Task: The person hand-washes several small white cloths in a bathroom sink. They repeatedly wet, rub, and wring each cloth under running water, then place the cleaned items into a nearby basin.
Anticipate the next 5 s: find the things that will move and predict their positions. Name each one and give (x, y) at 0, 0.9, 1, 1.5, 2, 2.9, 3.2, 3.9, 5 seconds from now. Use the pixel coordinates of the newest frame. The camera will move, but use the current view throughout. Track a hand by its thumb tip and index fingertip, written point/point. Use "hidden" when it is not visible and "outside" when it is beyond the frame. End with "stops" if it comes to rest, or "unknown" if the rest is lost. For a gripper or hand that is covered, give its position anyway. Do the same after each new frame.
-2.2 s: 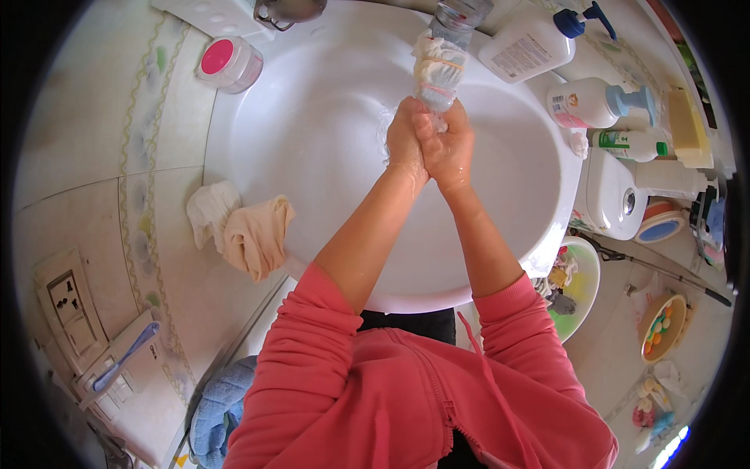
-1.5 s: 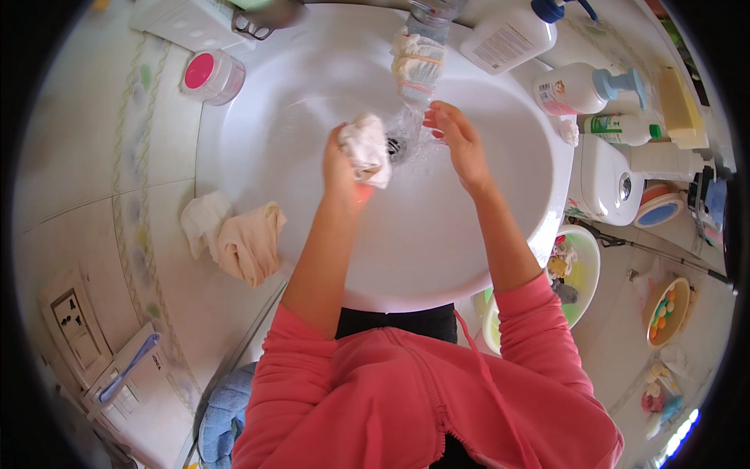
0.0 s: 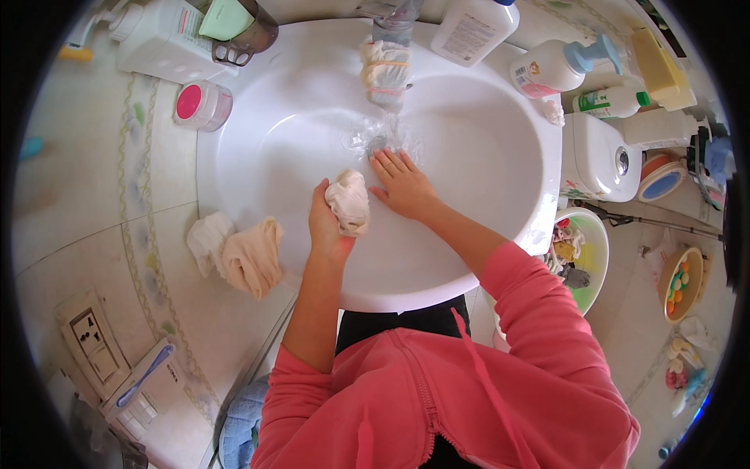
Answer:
pale pinkish-white cloth: (349, 200) (391, 171) (393, 169) (371, 178) (411, 149) (370, 154) (346, 174) (364, 152) (355, 159)
left hand: (322, 180)/(343, 176) (331, 177)/(332, 156) (332, 172)/(335, 157) (338, 159)/(348, 158) (314, 166)/(317, 156) (361, 136)/(370, 140) (352, 142)/(363, 133) (349, 137)/(356, 137) (341, 133)/(356, 146)
right hand: (371, 187)/(376, 156) (434, 160)/(433, 141) (438, 154)/(440, 139) (433, 159)/(425, 146) (457, 115)/(453, 95) (370, 172)/(368, 144) (347, 189)/(346, 173) (369, 158)/(367, 141) (353, 169)/(355, 154)

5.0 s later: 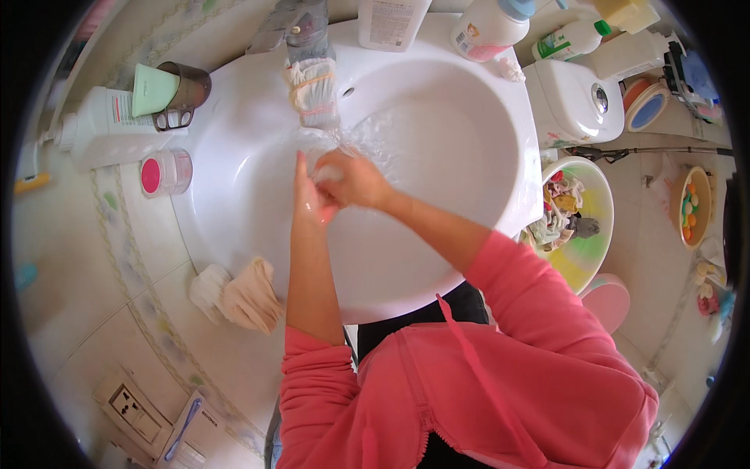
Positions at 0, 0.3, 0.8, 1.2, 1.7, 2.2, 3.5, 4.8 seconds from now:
pale pinkish-white cloth: (325, 175) (326, 187) (346, 175) (324, 187) (344, 157) (336, 175) (365, 148) (413, 159)
left hand: (303, 154)/(325, 160) (312, 162)/(333, 152) (325, 178)/(304, 163) (308, 167)/(325, 154) (320, 171)/(308, 164) (313, 157)/(342, 151) (357, 141)/(391, 150) (433, 165)/(416, 161)
right hand: (325, 186)/(322, 170) (317, 189)/(316, 184) (363, 172)/(358, 145) (304, 233)/(302, 214) (369, 152)/(368, 130) (318, 218)/(311, 206) (399, 105)/(391, 102) (401, 124)/(398, 109)

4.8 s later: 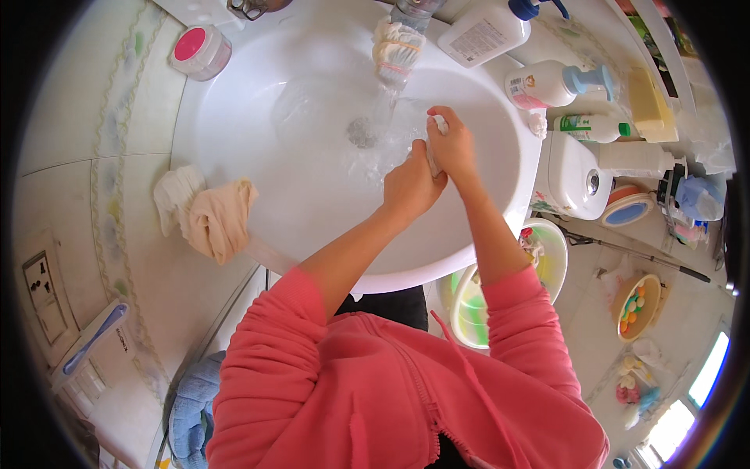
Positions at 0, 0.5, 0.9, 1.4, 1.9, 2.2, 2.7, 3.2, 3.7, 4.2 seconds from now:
pale pinkish-white cloth: (435, 155) (443, 170) (451, 195) (458, 178) (527, 181) (576, 166) (584, 178) stops
peach cloth: (220, 219) (220, 219) (220, 219) (220, 219) (220, 219) (220, 219) (239, 211) (304, 194) (356, 160) (349, 152)
left hand: (438, 171)/(424, 162) (431, 192)/(433, 184) (445, 148)/(445, 148) (453, 150)/(439, 145) (479, 199)/(499, 159) (417, 182)/(430, 148) (251, 221)/(236, 187) (263, 207)/(260, 172) (328, 144)/(313, 112) (342, 125)/(326, 113)
right hand: (427, 125)/(429, 111) (450, 171)/(441, 154) (437, 201)/(435, 213) (448, 181)/(441, 201) (526, 207)/(546, 180) (555, 190)/(590, 183) (489, 182)/(496, 156) (361, 157)/(331, 149) (397, 152)/(409, 124) (370, 137)/(369, 123)

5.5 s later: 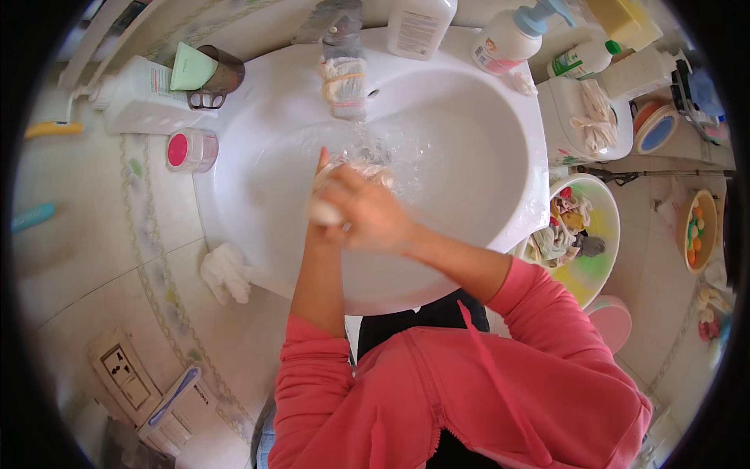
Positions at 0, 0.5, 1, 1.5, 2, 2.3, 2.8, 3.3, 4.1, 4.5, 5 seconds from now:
peach cloth: (349, 188) (368, 159) (372, 164) (357, 181) (360, 169) (365, 169) (346, 176) (366, 161) (343, 184) (358, 176) (349, 175)
chrome faucet lever: (320, 21) (320, 21) (320, 21) (320, 21) (320, 21) (320, 42) stops
left hand: (323, 158)/(348, 151) (336, 175)/(334, 171) (350, 180)/(336, 157) (347, 156)/(356, 149) (311, 127)/(291, 95) (321, 124)/(311, 85) (326, 153)/(355, 149) (337, 175)/(331, 167) (336, 167)/(351, 146) (333, 177)/(319, 172) (310, 167)/(343, 150)
right hand: (330, 226)/(323, 198) (413, 152)/(412, 125) (397, 169)/(383, 145) (353, 187)/(355, 171) (411, 176)/(391, 152) (409, 182)/(388, 159) (327, 240)/(311, 218) (396, 156)/(388, 136) (336, 184)/(342, 168) (390, 194)/(365, 159) (318, 234)/(311, 228)

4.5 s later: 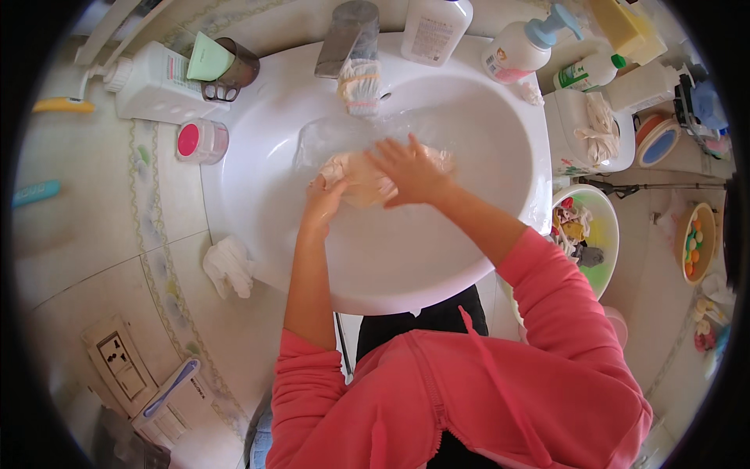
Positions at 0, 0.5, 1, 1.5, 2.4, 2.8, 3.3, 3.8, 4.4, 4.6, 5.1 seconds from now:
peach cloth: (366, 177) (361, 174) (386, 160) (355, 169) (387, 166) (406, 160) (396, 177) (409, 176) (413, 155) (438, 153) (564, 150)
left hand: (341, 177)/(327, 172) (320, 165)/(353, 151) (350, 172)/(347, 169) (344, 152)/(368, 148) (355, 146)/(357, 139) (390, 126)/(428, 133) (411, 164)/(432, 163) (458, 181)/(454, 169) (437, 178)/(426, 169) (447, 185)/(434, 162) (492, 169)/(477, 136)
right hand: (396, 197)/(373, 161) (326, 231)/(319, 224) (406, 151)/(407, 127) (342, 223)/(337, 221) (418, 163)/(402, 145) (448, 119)/(418, 100) (442, 180)/(424, 133) (417, 157)/(416, 143) (427, 145)/(415, 143) (426, 157)/(427, 132) (576, 156)/(574, 144)

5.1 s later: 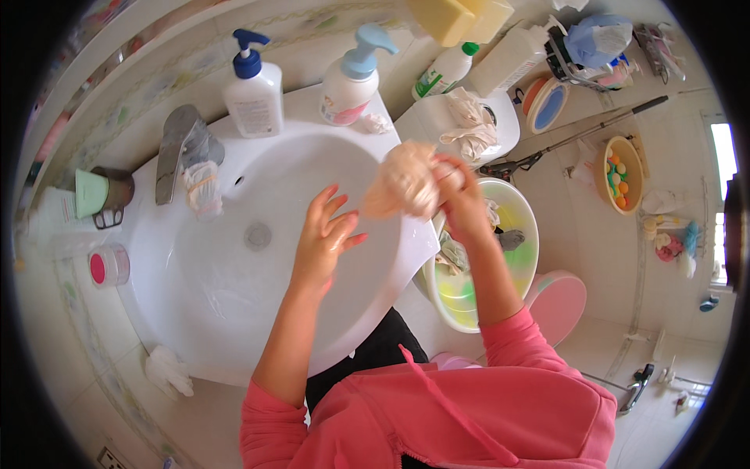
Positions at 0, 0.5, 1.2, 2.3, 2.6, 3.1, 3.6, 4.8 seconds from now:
peach cloth: (405, 179) (467, 106) (456, 134) stops
off-white cloth: (168, 372) (168, 372) (174, 359) (280, 243) (278, 267) (271, 264) (261, 234) (255, 235)
left hand: (352, 218)/(335, 187) (288, 262)/(286, 247) (185, 365)/(156, 352) (238, 255)/(233, 226) (314, 283)/(257, 210) (219, 266)/(230, 248) (202, 278)/(196, 265) (201, 264)/(197, 259)
right hand: (441, 168)/(439, 155) (491, 119)/(498, 108) (263, 313)/(246, 304) (266, 206)/(274, 201) (244, 212)/(247, 204) (321, 240)/(298, 226) (334, 157)/(300, 145) (315, 187)/(298, 169)

